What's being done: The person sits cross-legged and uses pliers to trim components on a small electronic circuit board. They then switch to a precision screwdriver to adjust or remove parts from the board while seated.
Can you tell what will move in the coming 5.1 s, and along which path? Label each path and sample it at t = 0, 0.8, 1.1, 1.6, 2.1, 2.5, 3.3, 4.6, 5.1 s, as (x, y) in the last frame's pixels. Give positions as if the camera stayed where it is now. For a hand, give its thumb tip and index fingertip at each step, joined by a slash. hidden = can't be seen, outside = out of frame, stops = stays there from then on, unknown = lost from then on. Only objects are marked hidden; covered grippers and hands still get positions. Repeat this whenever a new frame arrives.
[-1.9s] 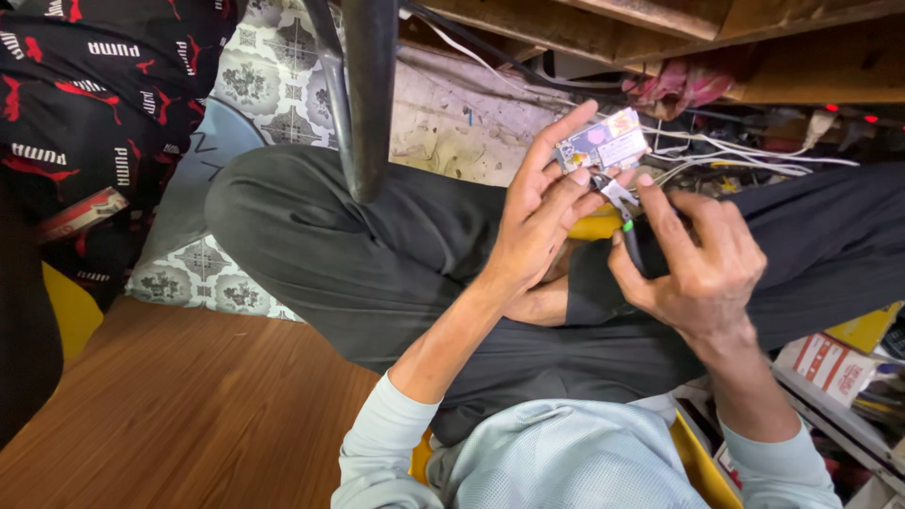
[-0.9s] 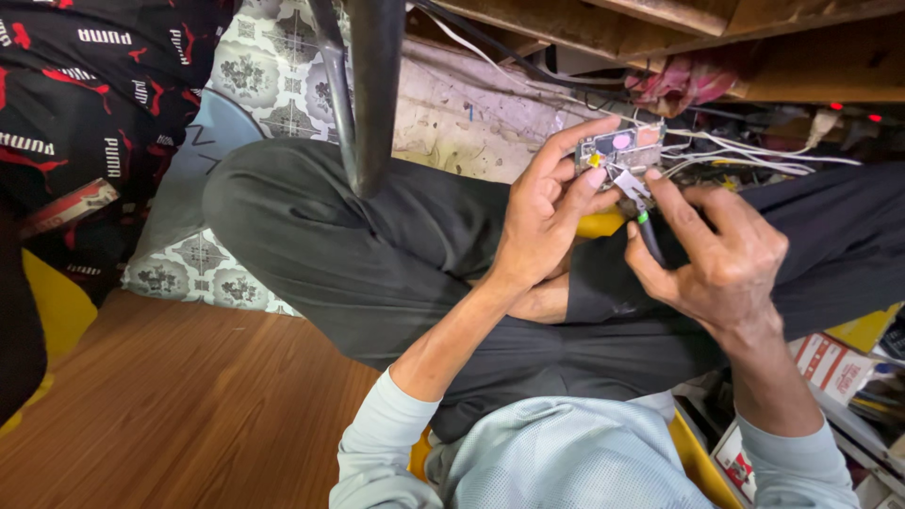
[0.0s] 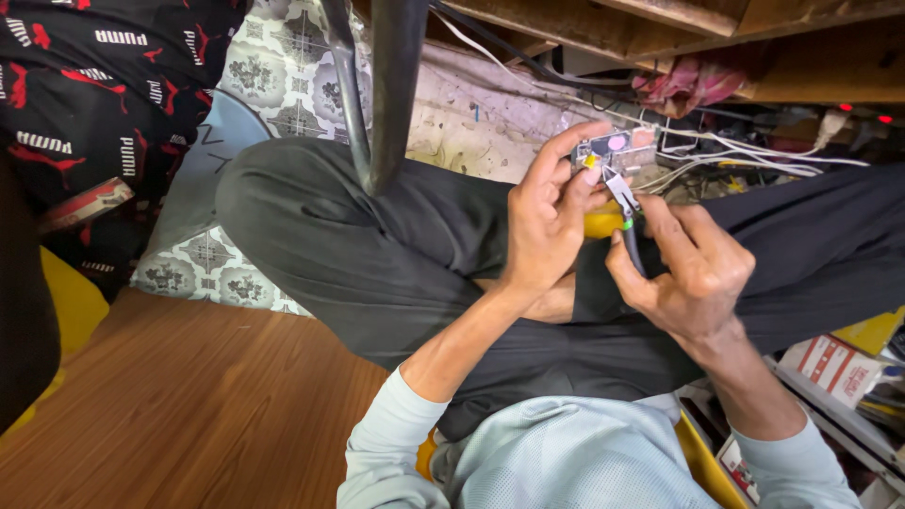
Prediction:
black and green cutting pliers: (629, 221) (651, 227) (641, 223) (641, 222) (642, 219) (636, 220) (629, 227) (643, 234) (639, 230)
right hand: (623, 232)/(639, 194) (645, 234)/(672, 192) (632, 232)/(654, 183) (636, 234)/(657, 188) (635, 230)/(654, 184) (632, 228)/(648, 190) (616, 249)/(633, 212) (627, 243)/(661, 190) (629, 237)/(653, 188)

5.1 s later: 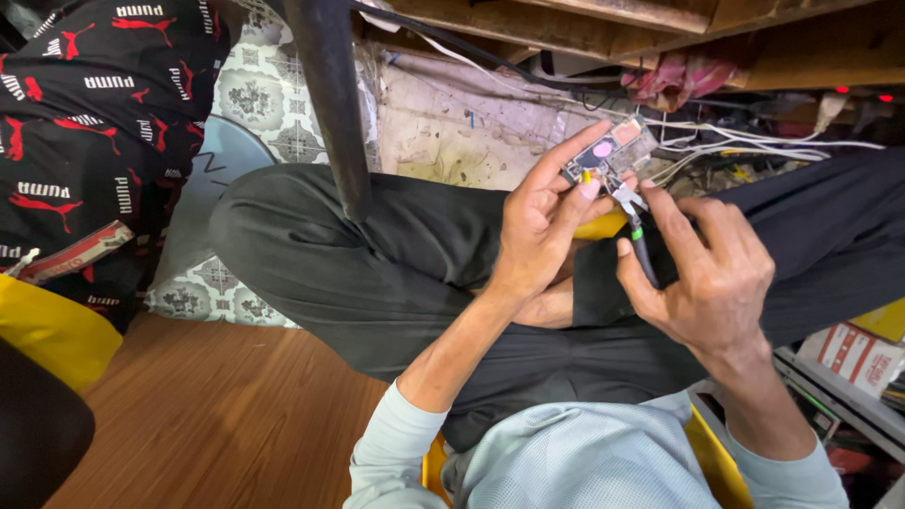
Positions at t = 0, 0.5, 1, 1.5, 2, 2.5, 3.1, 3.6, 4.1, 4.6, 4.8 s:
small circuit board: (609, 153) (617, 150) (615, 146) (622, 140) (610, 142) (615, 133) (616, 133) (618, 133) (616, 137) (635, 137) (633, 138)
black and green cutting pliers: (636, 229) (639, 223) (629, 220) (623, 221) (678, 219) (638, 223) (633, 218) (630, 216) (628, 218) (641, 217) (643, 217)
left hand: (595, 185)/(600, 126) (592, 185)/(594, 120) (591, 173)/(598, 128) (578, 175)/(595, 137) (584, 166)/(597, 119) (594, 169)/(594, 114) (595, 171)/(596, 112) stops
right hand: (627, 237)/(648, 186) (631, 231)/(649, 187) (622, 229)/(639, 197) (612, 233)/(630, 199) (661, 236)/(679, 209) (626, 239)/(647, 190) (620, 233)/(648, 191) (619, 229)/(647, 183) (619, 230)/(635, 200) (635, 235)/(655, 204) (634, 231)/(647, 206)

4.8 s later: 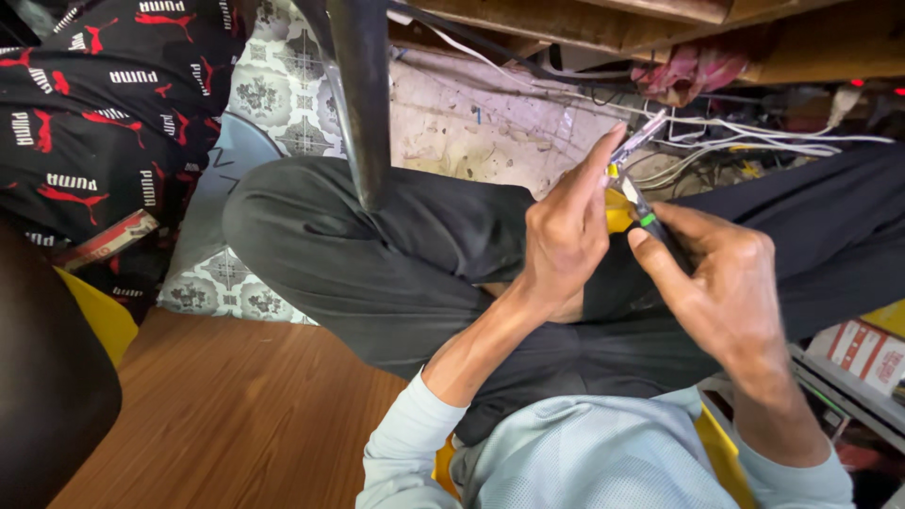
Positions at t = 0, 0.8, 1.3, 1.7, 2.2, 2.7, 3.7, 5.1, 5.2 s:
small circuit board: (638, 139) (619, 143) (607, 130) (609, 142) (615, 143) (620, 146) (608, 137) (637, 145) (638, 146)
black and green cutting pliers: (646, 218) (684, 220) (639, 226) (636, 225) (638, 221) (642, 218) (636, 224) (655, 221) (656, 222)
left hand: (601, 176)/(609, 134) (590, 174)/(607, 126) (595, 171)/(593, 118) (596, 176)/(606, 134) (601, 175)/(613, 132) (600, 175)/(613, 123) (592, 172)/(590, 117) (606, 180)/(613, 135) (609, 181)/(614, 135)
right hand: (637, 232)/(651, 206) (647, 243)/(682, 194) (620, 245)/(646, 205) (620, 241)/(647, 190) (625, 232)/(650, 186) (628, 229)/(652, 179) (623, 240)/(647, 195) (647, 245)/(659, 209) (648, 243)/(653, 208)

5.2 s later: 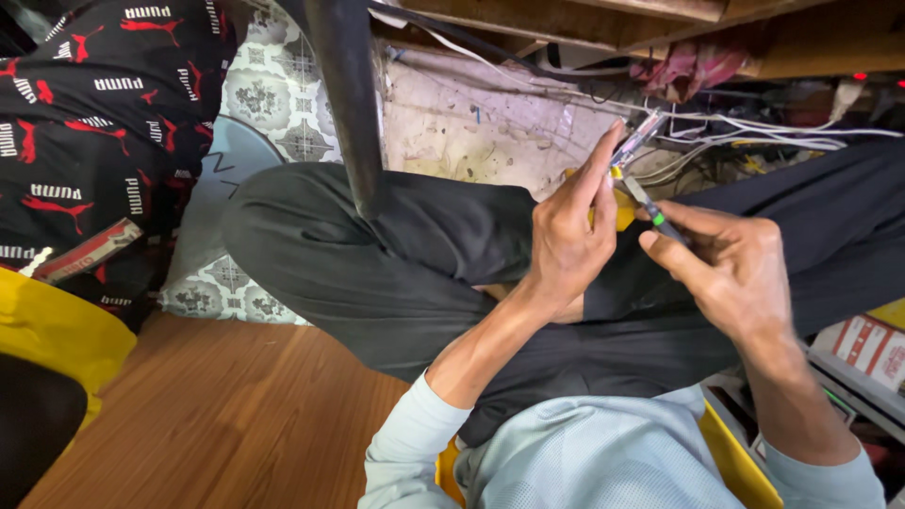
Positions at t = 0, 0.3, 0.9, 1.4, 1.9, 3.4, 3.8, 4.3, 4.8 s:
small circuit board: (636, 140) (616, 138) (621, 139) (625, 141) (630, 146) (606, 126) (651, 162) (663, 169) (663, 180)
black and green cutting pliers: (658, 216) (680, 221) (682, 224) (651, 220) (654, 216) (663, 220) (742, 172) (747, 182) (737, 207)
left hand: (608, 176)/(611, 130) (604, 169)/(601, 111) (597, 173)/(606, 118) (611, 174)/(619, 119) (612, 179)/(617, 123) (593, 165)/(584, 110) (612, 182)/(626, 139) (610, 176)/(600, 149) (628, 186)/(616, 168)
right hand: (649, 238)/(654, 202) (660, 244)/(688, 208) (659, 244)/(678, 203) (638, 227)/(666, 183) (646, 220)/(669, 176) (644, 223)/(687, 186) (685, 181)/(740, 148) (681, 180)/(732, 169) (671, 198)/(741, 190)

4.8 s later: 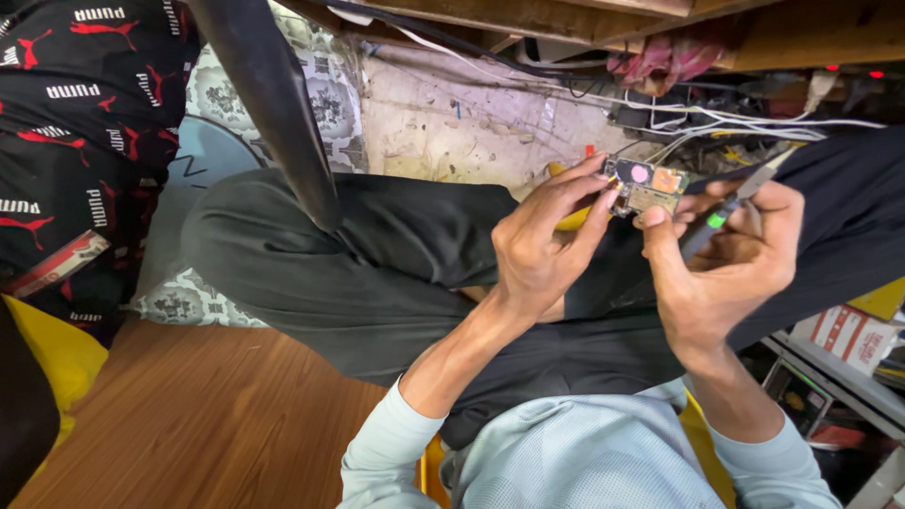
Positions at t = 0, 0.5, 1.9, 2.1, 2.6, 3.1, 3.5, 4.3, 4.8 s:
small circuit board: (645, 188) (645, 186) (628, 167) (616, 152) (608, 145) (606, 145) (604, 144) (607, 154) (615, 164)
black and green cutting pliers: (718, 216) (723, 181) (699, 203) (657, 233) (632, 224) (619, 220) (615, 221) (630, 214) (638, 214)
left hand: (609, 194)/(597, 176) (597, 190)/(601, 172) (596, 179)/(595, 141) (590, 183)/(585, 130) (588, 180)/(595, 128) (588, 182)/(590, 128) (585, 182)/(588, 136) (574, 172)/(589, 149) (575, 177)/(598, 159)
right hand: (652, 206)/(722, 199) (677, 197)/(699, 179) (651, 205)/(709, 167) (632, 230)/(665, 187) (617, 230)/(642, 192) (605, 218)/(628, 184) (601, 220)/(626, 184) (639, 203)/(645, 187) (648, 202)/(653, 194)

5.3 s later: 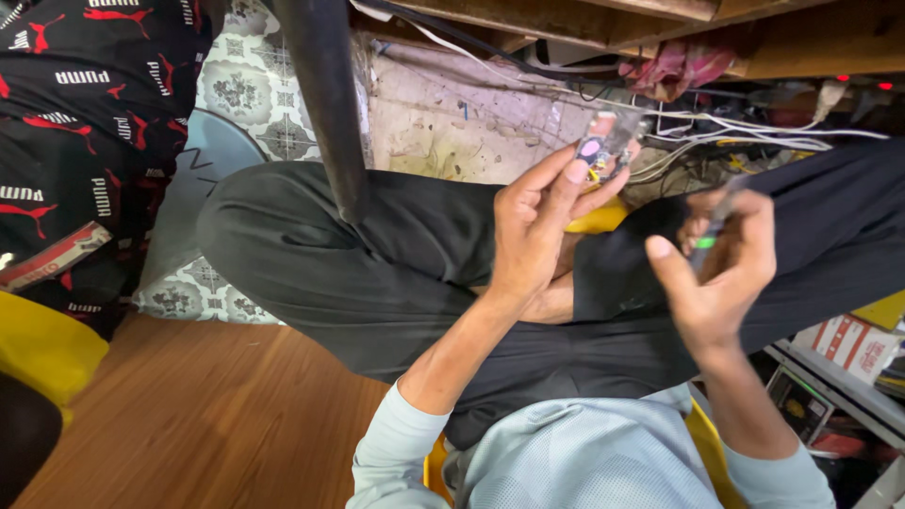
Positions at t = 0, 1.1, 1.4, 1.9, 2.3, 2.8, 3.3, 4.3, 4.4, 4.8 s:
small circuit board: (608, 144) (566, 149) (569, 146) (568, 149) (573, 148) (583, 152) (570, 145) (589, 125) (581, 127) (581, 133)
black and green cutting pliers: (706, 239) (648, 212) (636, 214) (636, 215) (633, 210) (644, 213) (688, 208) outside outside outside
tiny yellow board component: hidden hidden hidden hidden hidden (594, 175) (651, 158) outside outside outside
left hand: (577, 168)/(602, 137) (567, 163)/(551, 114) (573, 166)/(556, 112) (571, 162)/(554, 110) (575, 167)/(559, 118) (583, 173)/(565, 111) (566, 162)/(559, 110) (577, 137)/(582, 97) (571, 139)/(575, 102) (574, 142)/(581, 115)
right hand: (650, 241)/(701, 222) (641, 235)/(647, 170) (633, 233)/(634, 181) (629, 232)/(631, 179) (629, 227)/(628, 184) (645, 234)/(633, 201) (696, 228)/(667, 201) outside outside outside

